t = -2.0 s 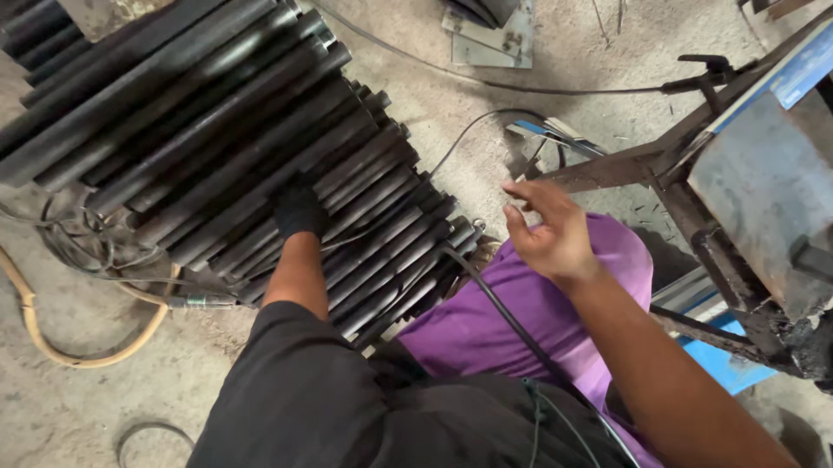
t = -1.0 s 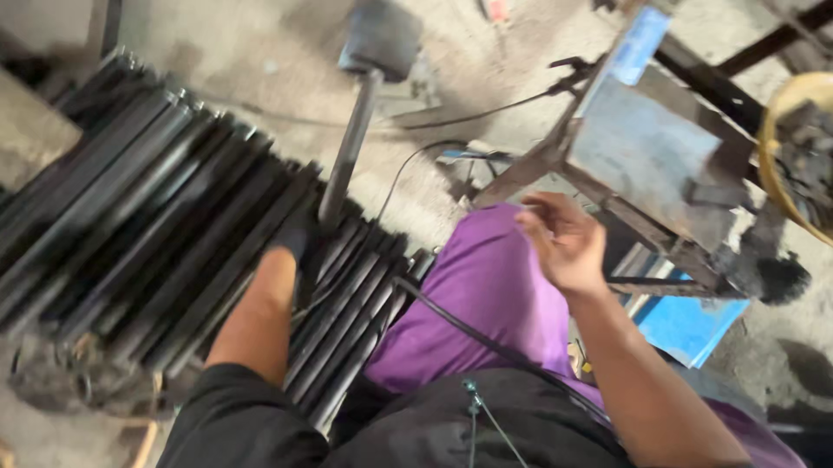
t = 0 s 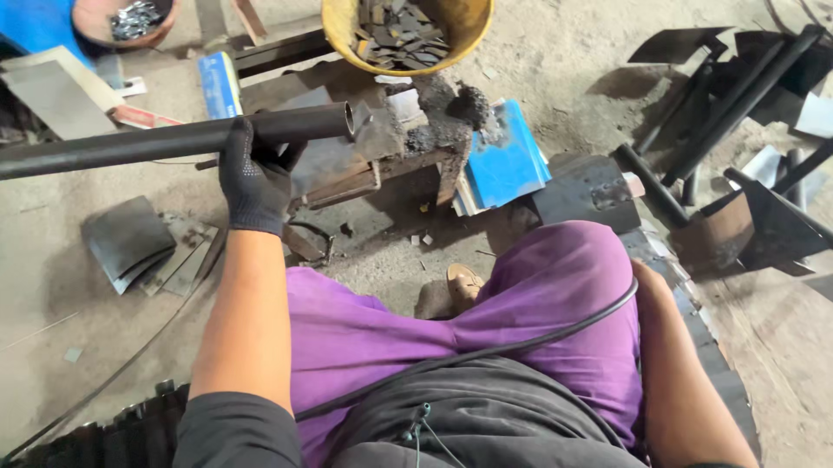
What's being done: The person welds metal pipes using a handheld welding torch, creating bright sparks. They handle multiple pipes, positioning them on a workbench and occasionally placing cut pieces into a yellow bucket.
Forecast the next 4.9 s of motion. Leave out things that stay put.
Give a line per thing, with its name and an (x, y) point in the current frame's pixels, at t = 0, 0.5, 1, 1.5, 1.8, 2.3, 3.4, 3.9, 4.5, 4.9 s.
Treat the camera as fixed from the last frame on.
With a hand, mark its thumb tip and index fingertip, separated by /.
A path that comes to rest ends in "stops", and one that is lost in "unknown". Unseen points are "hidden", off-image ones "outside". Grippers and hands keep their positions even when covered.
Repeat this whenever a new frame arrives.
dark steel pipe: (163, 143) (163, 152) (185, 135) (194, 133) (200, 138) (206, 148) (207, 154) (214, 158) stops
welding electrode holder with cable: hidden (693, 60) (496, 97) (449, 143) (482, 103) (450, 129) stops
left hand: (241, 123)/(250, 118) (272, 134)/(261, 127) (285, 129)/(271, 128) (295, 125)/(274, 123) (293, 131)/(271, 128) (295, 137)/(272, 135) (293, 142)/(263, 144) stops
right hand: (619, 254)/(607, 257) (746, 74)/(677, 71) (487, 134)/(512, 82) (443, 176)/(460, 126) (466, 149)/(490, 95) (429, 170)/(454, 126) (426, 177)/(455, 127) stops

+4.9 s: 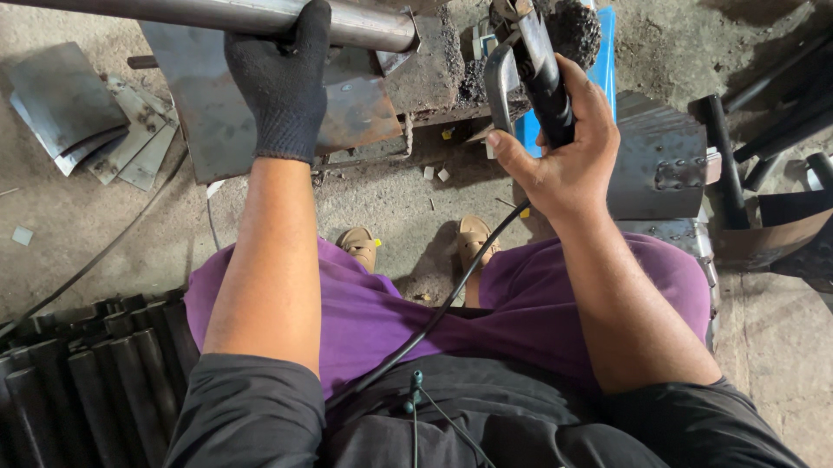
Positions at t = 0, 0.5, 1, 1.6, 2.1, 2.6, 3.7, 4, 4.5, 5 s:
dark steel pipe: (208, 8) (213, 10) (208, 8) (206, 9) (200, 9) (211, 6) (219, 21) (226, 16) (235, 33) (249, 47)
welding electrode holder with cable: (539, 73) (534, 75) (525, 79) (536, 66) (526, 62) (541, 60) (529, 71) (532, 68) (541, 75) (548, 83)
left hand: (320, 10)/outside (325, 14)/(280, 4) (318, 6)/(305, 12) (320, 3)/(301, 15) outside/(288, 6) outside (314, 5)/(287, 6) (316, 3)/(295, 9) (320, 16)/(297, 17) (332, 26)/(313, 38)

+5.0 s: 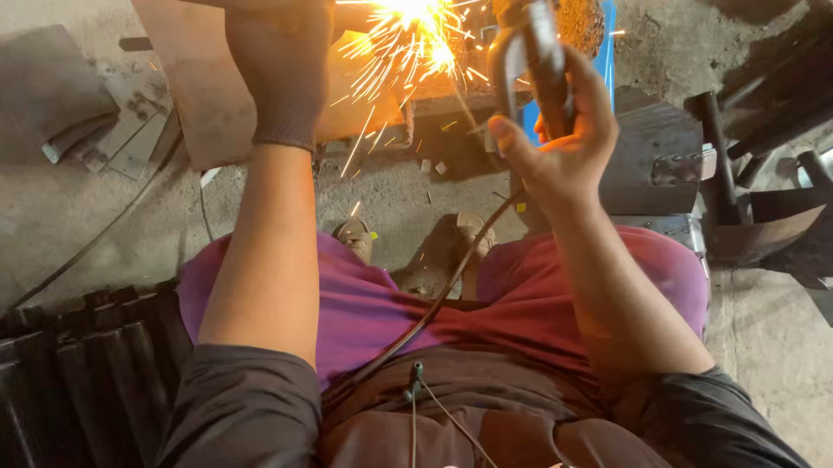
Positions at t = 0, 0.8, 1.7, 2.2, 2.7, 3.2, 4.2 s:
dark steel pipe: (234, 4) outside (355, 1) (359, 1) (365, 8) (370, 13) outside
square steel blade plate: (267, 72) (267, 72) (267, 72) (267, 72) (267, 72) (268, 88) (149, 17)
welding electrode holder with cable: (543, 68) (512, 149) (484, 133) (485, 130) (488, 135) (546, 103) (505, 109)
left hand: outside/(305, 3) outside outside outside unknown
right hand: (498, 119)/(559, 48) (503, 189)/(534, 119) (488, 183)/(501, 112) (487, 178)/(505, 107) (482, 175)/(508, 109) (514, 162)/(566, 84) (475, 167)/(518, 92)

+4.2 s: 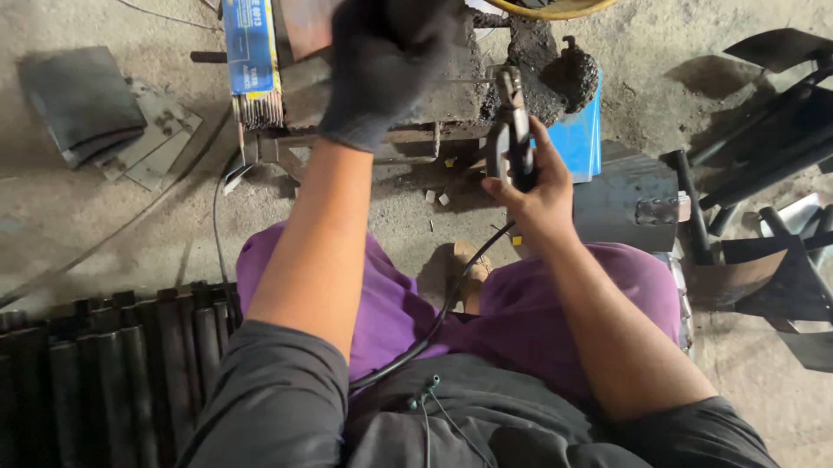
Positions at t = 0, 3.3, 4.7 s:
dark steel pipe: (416, 16) hidden (475, 172)
square steel blade plate: (310, 23) hidden (454, 216)
welding electrode holder with cable: (514, 133) (753, 146) hidden
right hand: (486, 183)/(526, 118) (813, 187)/(740, 151) (653, 185)/(653, 193)

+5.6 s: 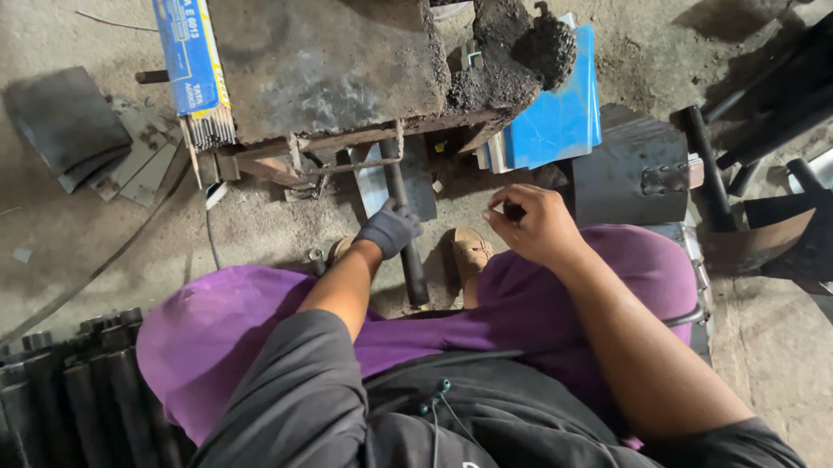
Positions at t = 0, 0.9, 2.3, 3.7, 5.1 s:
dark steel pipe: (405, 224) (401, 196) (407, 181) stops
left hand: (407, 232)/(415, 232) (430, 264)/(412, 249) (429, 191)/(433, 207) (447, 275)/(464, 247) (441, 272)/(472, 240)
right hand: (488, 215)/(495, 204) (494, 192)/(497, 187) (492, 178)/(496, 173) (494, 186)/(499, 176) (494, 187)/(499, 179)

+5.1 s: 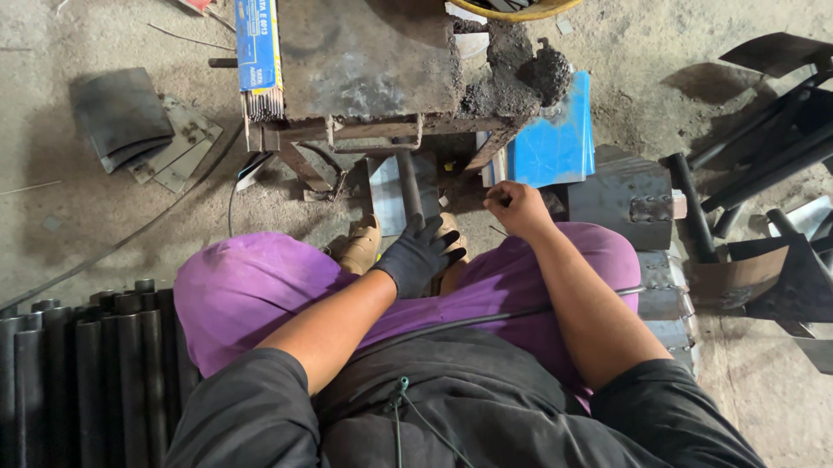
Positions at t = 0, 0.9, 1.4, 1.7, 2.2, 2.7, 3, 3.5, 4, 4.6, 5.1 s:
dark steel pipe: (411, 195) (410, 207) (410, 207) (410, 207) (417, 215) (416, 204) (419, 208) (403, 200) (383, 205) (487, 259) (399, 111)
square steel blade plate: (404, 192) (399, 196) (399, 196) (399, 196) (402, 188) (393, 191) (400, 190) (399, 200) (441, 283) (546, 444) (413, 226)
left hand: (432, 277)/(463, 249) (357, 178)/(304, 159) (354, 211)/(342, 166) (340, 204)/(331, 161) (406, 246)/(441, 222) (430, 246)/(436, 245) (429, 246)/(433, 245) (414, 225)/(422, 221) (428, 173)/(408, 150) (490, 224)/(495, 200) (406, 149)/(452, 109)
right hand: (487, 204)/(492, 197) (491, 207)/(496, 200) (494, 208)/(499, 202) (505, 215)/(509, 208) (505, 218)/(510, 212) (511, 219)/(513, 212) (515, 221)/(519, 214) (518, 220)/(523, 210) (562, 198)/(567, 192) (598, 214)/(599, 208) (572, 214)/(574, 210)

